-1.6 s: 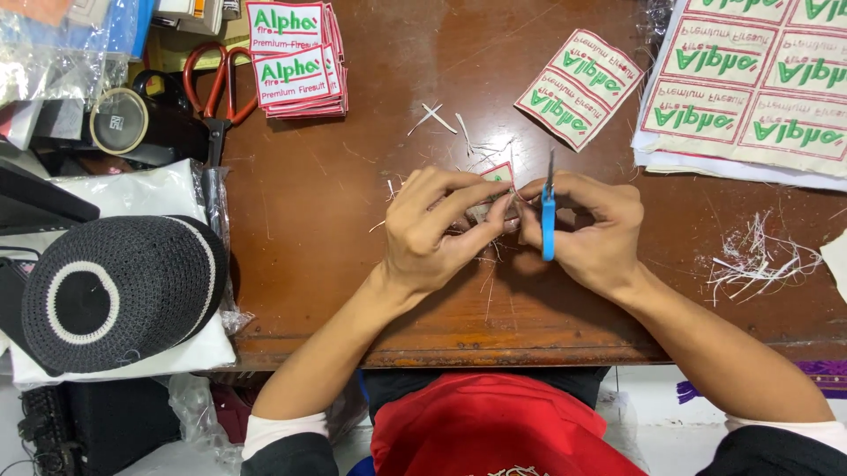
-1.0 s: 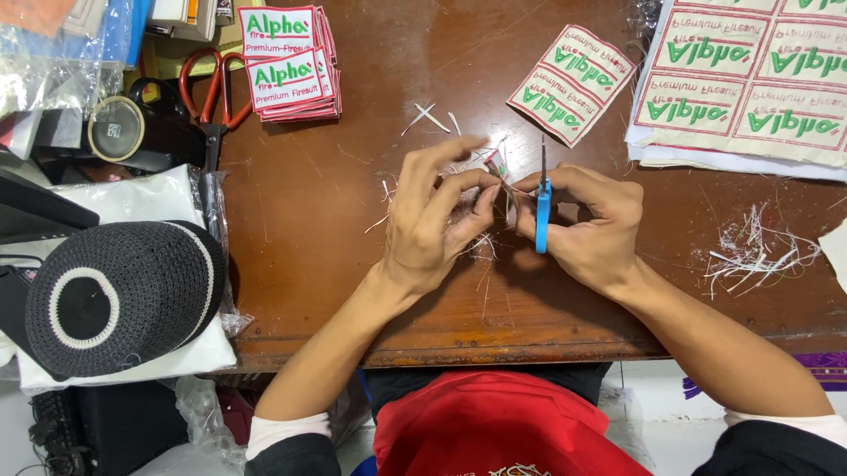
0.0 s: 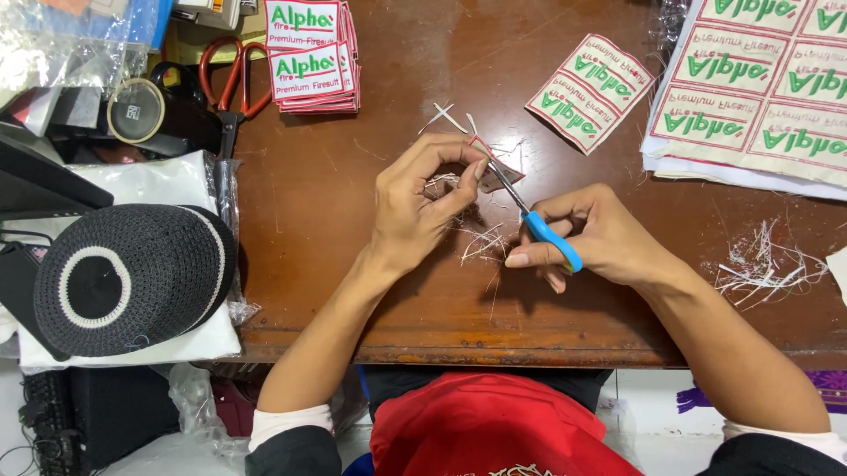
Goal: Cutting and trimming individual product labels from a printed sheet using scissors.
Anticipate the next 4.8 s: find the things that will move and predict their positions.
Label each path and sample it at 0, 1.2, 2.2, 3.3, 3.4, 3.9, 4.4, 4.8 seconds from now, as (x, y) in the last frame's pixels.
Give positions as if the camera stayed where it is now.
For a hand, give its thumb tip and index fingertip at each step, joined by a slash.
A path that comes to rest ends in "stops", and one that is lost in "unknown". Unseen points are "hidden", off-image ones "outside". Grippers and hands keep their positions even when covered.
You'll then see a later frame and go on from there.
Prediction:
blue-handled scissors: (531, 217) (571, 174) (556, 175) (524, 205) (523, 205) (520, 211) (578, 155) (570, 167)
single Alpha fabric label: (496, 173) (487, 165) (490, 206) (485, 178) (485, 178) (485, 179) (475, 201) (487, 194)
left hand: (480, 166)/(481, 159) (473, 165)/(474, 159) (498, 194)/(499, 171) (478, 169)/(478, 148) (479, 166)/(476, 142) (481, 166)/(478, 144) (487, 183)/(484, 133) (507, 193)/(511, 172)
right hand: (515, 266)/(527, 263) (530, 209)/(542, 187) (515, 213)/(527, 210) (518, 248)/(514, 250) (514, 247)/(510, 248) (506, 252)/(511, 253) (533, 179)/(547, 160) (523, 201)/(533, 178)

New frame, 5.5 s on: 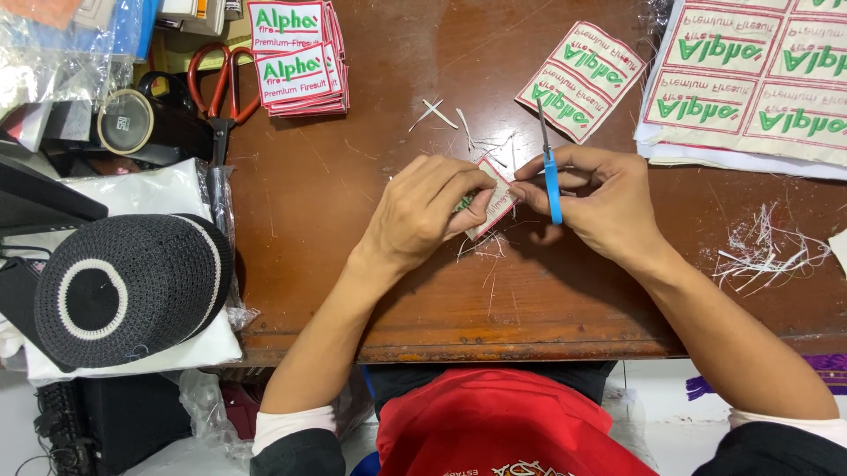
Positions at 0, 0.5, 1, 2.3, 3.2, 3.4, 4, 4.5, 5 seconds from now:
blue-handled scissors: (549, 163) (543, 173) (552, 161) (519, 207) (520, 205) (518, 206) (512, 206) stops
single Alpha fabric label: (488, 198) (496, 221) (490, 219) (467, 173) (469, 180) (468, 181) (468, 187) (470, 178) (482, 169)
left hand: (493, 188)/(491, 181) (493, 205)/(500, 190) (494, 198)/(495, 153) (463, 161)/(467, 146) (467, 156)/(468, 141) (468, 158)/(468, 140) (460, 159)/(462, 145) (465, 153)/(466, 136) (473, 158)/(471, 139)
right hand: (513, 199)/(519, 180) (517, 205)/(518, 185) (512, 203)/(520, 181) (506, 251)/(514, 258) (521, 244)/(518, 256) (517, 247)/(512, 259) (516, 245)/(506, 257) (512, 247)/(495, 246) (495, 250)/(490, 244)

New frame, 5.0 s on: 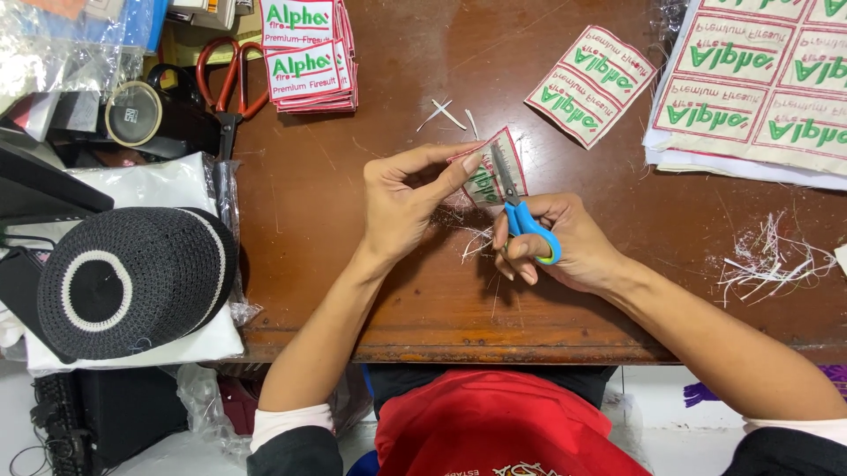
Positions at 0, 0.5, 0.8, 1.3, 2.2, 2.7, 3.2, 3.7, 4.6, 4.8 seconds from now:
blue-handled scissors: (515, 206) (572, 161) (565, 155) (554, 165) (559, 164) (545, 197) (521, 209) (521, 206) (551, 165) (553, 161)
single Alpha fabric label: (490, 169) (485, 188) (510, 213) (517, 214) (512, 208) (489, 182) (486, 172) (486, 162) (503, 192) (504, 189)
left hand: (481, 158)/(479, 139) (480, 163)/(479, 141) (507, 190)/(508, 171) (510, 197)/(516, 191) (496, 189)/(499, 181) (480, 163)/(478, 157) (474, 169)/(472, 159) (474, 163)/(474, 162) (490, 182)/(490, 173) (466, 177)/(464, 181)
right hand: (501, 251)/(495, 245) (524, 196)/(535, 160) (529, 184)/(531, 185) (526, 198)/(530, 195) (525, 191)/(533, 190) (518, 242)/(526, 233) (507, 257)/(521, 255) (506, 252)/(520, 251) (519, 196)/(525, 191) (521, 190)/(528, 190)

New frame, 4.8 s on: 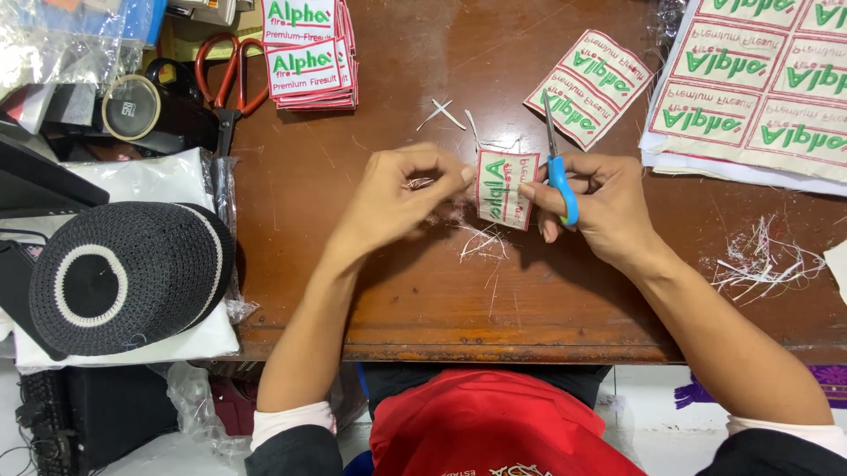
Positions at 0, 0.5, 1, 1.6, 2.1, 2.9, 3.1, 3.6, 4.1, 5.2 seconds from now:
blue-handled scissors: (555, 161) (522, 194) (515, 204) (533, 187) (534, 202) (517, 206) (516, 203) (517, 203) (515, 221) (556, 167)
single Alpha fabric label: (506, 188) (488, 227) (486, 240) (497, 227) (478, 180) (478, 172) (480, 168) (509, 161) (496, 157) (507, 202)
left hand: (469, 175)/(468, 179) (493, 202)/(492, 186) (482, 186)/(484, 150) (461, 167)/(470, 149) (471, 180)/(469, 140) (469, 177)/(471, 146) (472, 174)/(474, 142) (486, 164)/(483, 136) (482, 156)/(473, 123) (506, 189)/(512, 176)
right hand: (523, 190)/(530, 189) (504, 230)/(509, 227) (501, 242)/(509, 241) (511, 224)/(516, 223) (514, 255)/(524, 244) (502, 248)/(517, 253) (502, 240)/(511, 247) (511, 245)/(497, 241) (499, 273)/(507, 262) (525, 196)/(527, 194)

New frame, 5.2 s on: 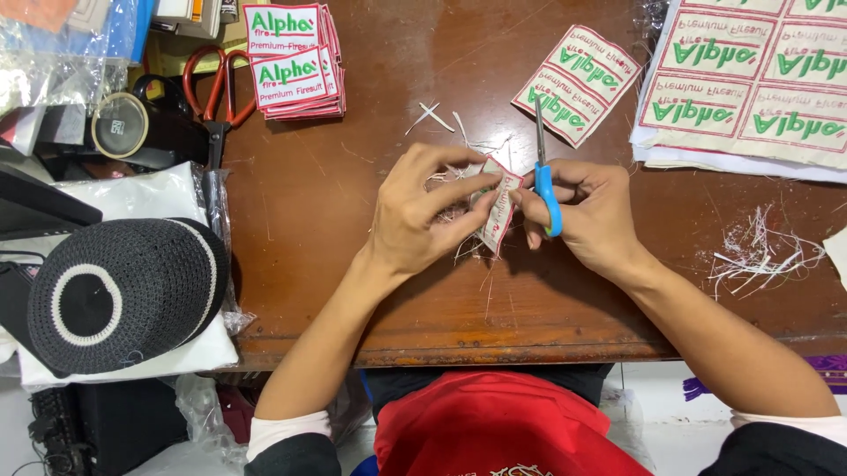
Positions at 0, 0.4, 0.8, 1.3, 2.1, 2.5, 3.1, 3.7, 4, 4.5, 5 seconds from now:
blue-handled scissors: (543, 168) (541, 169) (538, 167) (541, 165) (541, 192) (544, 187) (521, 218) (520, 213) (542, 166) (562, 146) (556, 154)
single Alpha fabric label: (495, 205) (501, 215) (497, 217) (497, 213) (504, 183) (497, 198) (475, 183) (471, 181) (492, 196) (512, 180) (505, 189)
left hand: (492, 193)/(497, 180) (495, 196)/(497, 196) (491, 194)/(487, 191) (477, 187)/(476, 182) (499, 203)/(497, 186) (485, 195)/(488, 184) (462, 180)/(464, 170) (457, 178)/(460, 170) (478, 192)/(479, 181) (469, 228)/(461, 168) (452, 150)/(453, 153)
right hand: (513, 198)/(515, 196) (517, 203)/(516, 200) (521, 204)/(518, 205) (522, 202)/(520, 197) (514, 204)/(527, 193) (512, 198)/(524, 195) (511, 271)/(526, 262) (512, 263)/(522, 254) (509, 202)/(516, 188) (527, 175)/(542, 180) (521, 185)/(538, 191)

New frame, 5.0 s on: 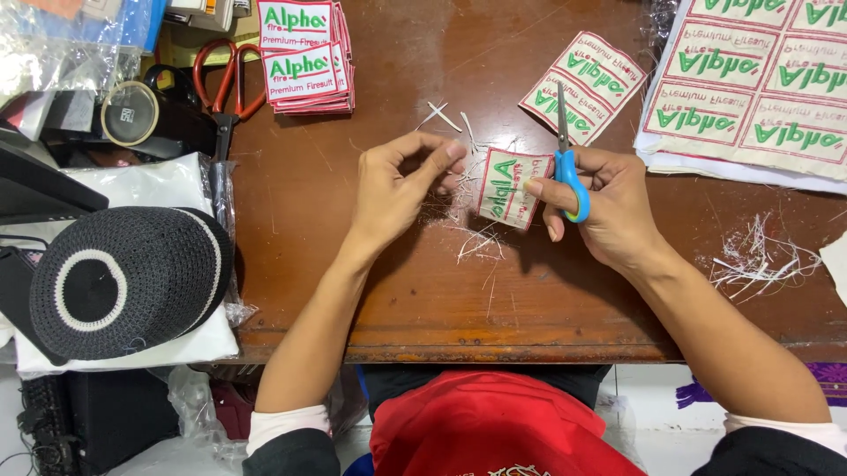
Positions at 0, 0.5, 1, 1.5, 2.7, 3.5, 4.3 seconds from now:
blue-handled scissors: (564, 155) (552, 164) (520, 212) (523, 209) (524, 208) (517, 200) (554, 162)
single Alpha fabric label: (512, 188) (503, 197) (470, 186) (467, 177) (464, 188) (468, 185) (475, 194)
left hand: (463, 147)/(463, 150) (499, 203)/(505, 166) (470, 166)/(472, 155) (469, 165)/(470, 159) (468, 168)/(471, 158) (470, 160)/(472, 149) (482, 171)/(470, 121)
right hand: (528, 184)/(545, 190) (518, 195)/(531, 197) (503, 264)/(519, 258) (506, 258)/(527, 260) (515, 251)/(518, 252) (511, 243)/(506, 246) (515, 199)/(519, 181)

